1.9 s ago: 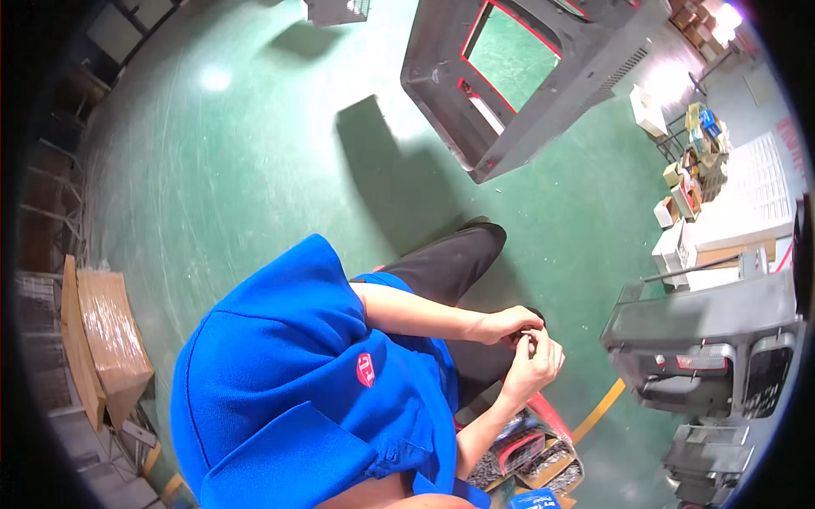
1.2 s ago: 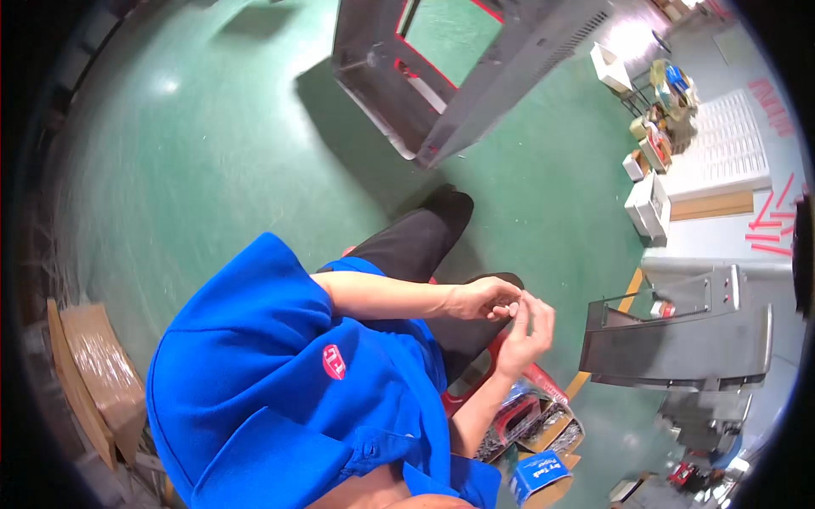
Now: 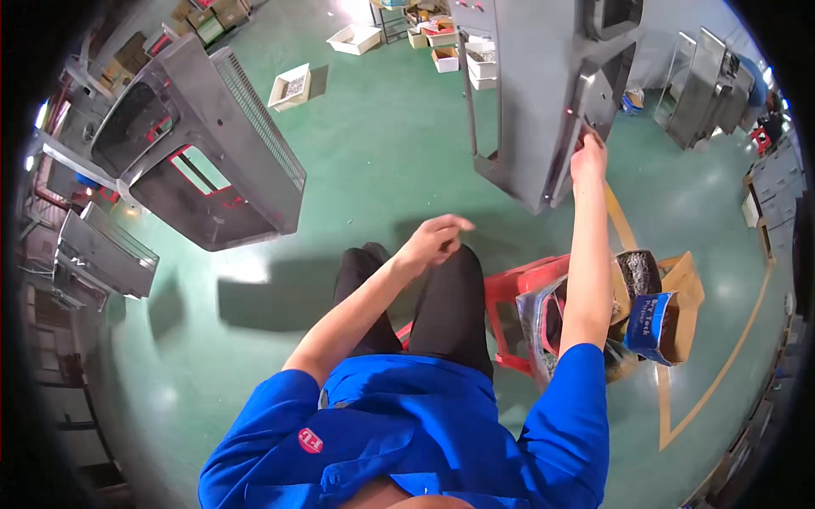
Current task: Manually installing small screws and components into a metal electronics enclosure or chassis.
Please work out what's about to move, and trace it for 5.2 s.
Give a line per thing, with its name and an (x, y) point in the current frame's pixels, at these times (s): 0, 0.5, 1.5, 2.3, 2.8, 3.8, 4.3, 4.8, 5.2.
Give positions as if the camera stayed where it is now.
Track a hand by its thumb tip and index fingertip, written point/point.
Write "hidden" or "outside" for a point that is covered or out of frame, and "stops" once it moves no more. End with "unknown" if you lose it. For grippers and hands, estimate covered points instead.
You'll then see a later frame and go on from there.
gray metal chassis with red-taped openings: (554, 83) (541, 87) (585, 135) (550, 51) (576, 26) (525, 9) stops
left hand: (460, 232)/(475, 231) (465, 176)/(481, 148) (474, 173)/(487, 164) (463, 170)/(473, 161) (474, 177)/(490, 163) (387, 287)/(390, 291) (390, 289)/(400, 294) (404, 295)/(408, 306) (401, 293)/(408, 302)
right hand: (588, 128)/(583, 122) (502, 99)/(497, 98) (506, 52)/(511, 51) (478, 53)/(476, 50) (493, 52)/(493, 53) (505, 168)/(504, 163) (392, 292)/(401, 300) (400, 308)/(405, 304) (396, 304)/(402, 301)

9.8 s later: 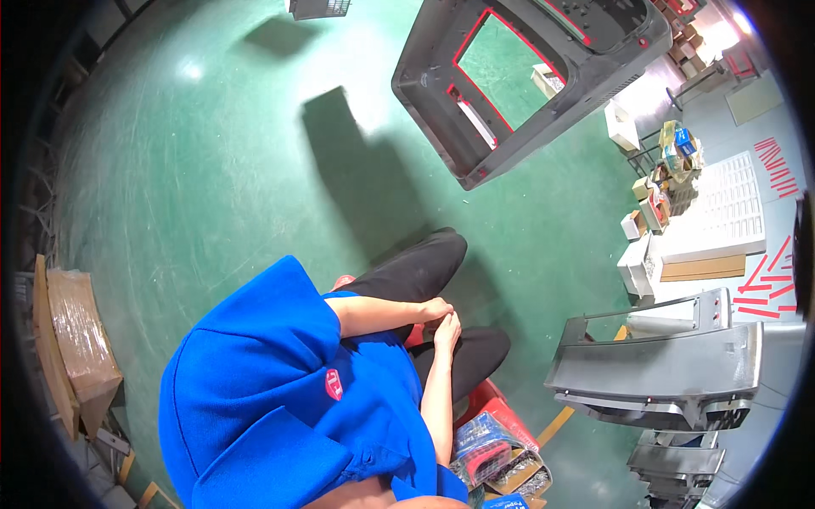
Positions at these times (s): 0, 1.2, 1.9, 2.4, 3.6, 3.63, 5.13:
handful of small screws: hidden hidden (441, 306) (473, 305) hidden hidden (627, 485)
left hand: (452, 309)/(449, 320) (454, 291)/(453, 300) (449, 302)/(449, 306) (485, 307)/(482, 310) outside outside (632, 478)/(630, 483)
right hand: (450, 310)/(449, 308) (455, 296)/(448, 299) (523, 462)/(520, 463) (505, 465)/(498, 466) outside outside (686, 464)/(688, 464)

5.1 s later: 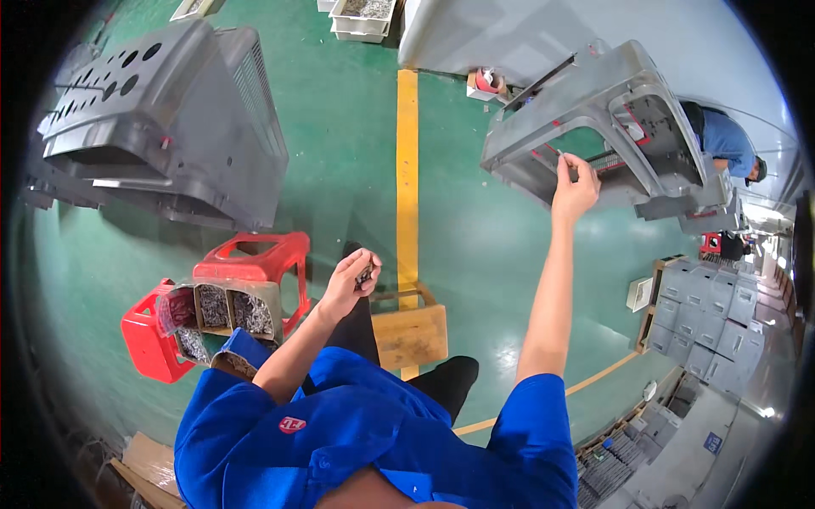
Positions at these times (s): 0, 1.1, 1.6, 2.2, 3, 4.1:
handful of small screws: (364, 272) (465, 259) (449, 284) (443, 281) (444, 255) hidden
left hand: (368, 256)/(377, 265) (469, 249)/(472, 253) (452, 273)/(455, 275) (446, 272)/(450, 273) (446, 247)/(452, 245) (457, 241)/(449, 258)
right hand: (563, 161)/(568, 160) (570, 141)/(576, 139) (454, 288)/(457, 280) (454, 277)/(453, 275) (514, 191)/(515, 190) (462, 248)/(458, 247)

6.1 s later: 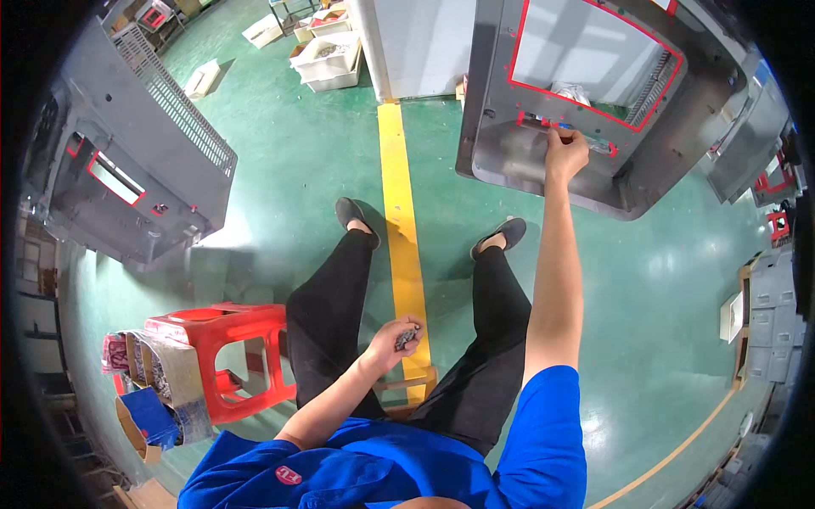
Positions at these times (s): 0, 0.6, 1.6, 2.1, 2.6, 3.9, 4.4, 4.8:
handful of small screws: (406, 338) hidden hidden hidden (515, 193) hidden hidden (512, 204)
left hand: (412, 323)/(418, 329) (511, 146)/(519, 148) (526, 170)/(526, 168) (519, 172)/(522, 173) (515, 175)/(526, 167) (532, 193)/(539, 197) (528, 195)/(535, 201) (513, 181)/(525, 181)
right hand: (552, 130)/(557, 135) (539, 133)/(545, 136) (540, 136)/(544, 141) (535, 137)/(538, 140) (521, 173)/(515, 173) (642, 106)/(641, 107) (636, 96)/(632, 103) (527, 174)/(526, 173)

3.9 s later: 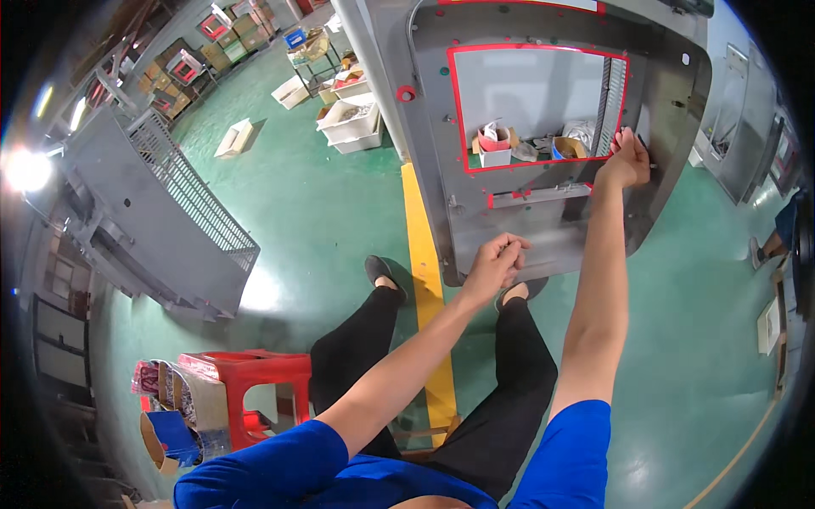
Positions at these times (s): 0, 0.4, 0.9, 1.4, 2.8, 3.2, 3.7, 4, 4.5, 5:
gray metal chassis with red-taped openings: (541, 127) (541, 127) (541, 127) (541, 127) (541, 127) (541, 127) (541, 127) (541, 162) (536, 162) (541, 154)
left hand: (519, 244)/(528, 247) (514, 247)/(523, 252) (497, 235)/(512, 234) (493, 227)/(509, 242) (498, 232)/(505, 242) (496, 228)/(497, 250) (499, 232)/(503, 262) (541, 274)/(528, 288) (532, 261)/(530, 276) (518, 265)/(512, 280)
right hand: (628, 130)/(628, 132) (620, 121)/(618, 130) (512, 227)/(512, 225) (511, 247)/(508, 239) (445, 112)/(447, 108) (444, 118)/(448, 106) (509, 247)/(508, 244) (500, 224)/(499, 218) (461, 206)/(462, 204) (445, 202)/(446, 200)

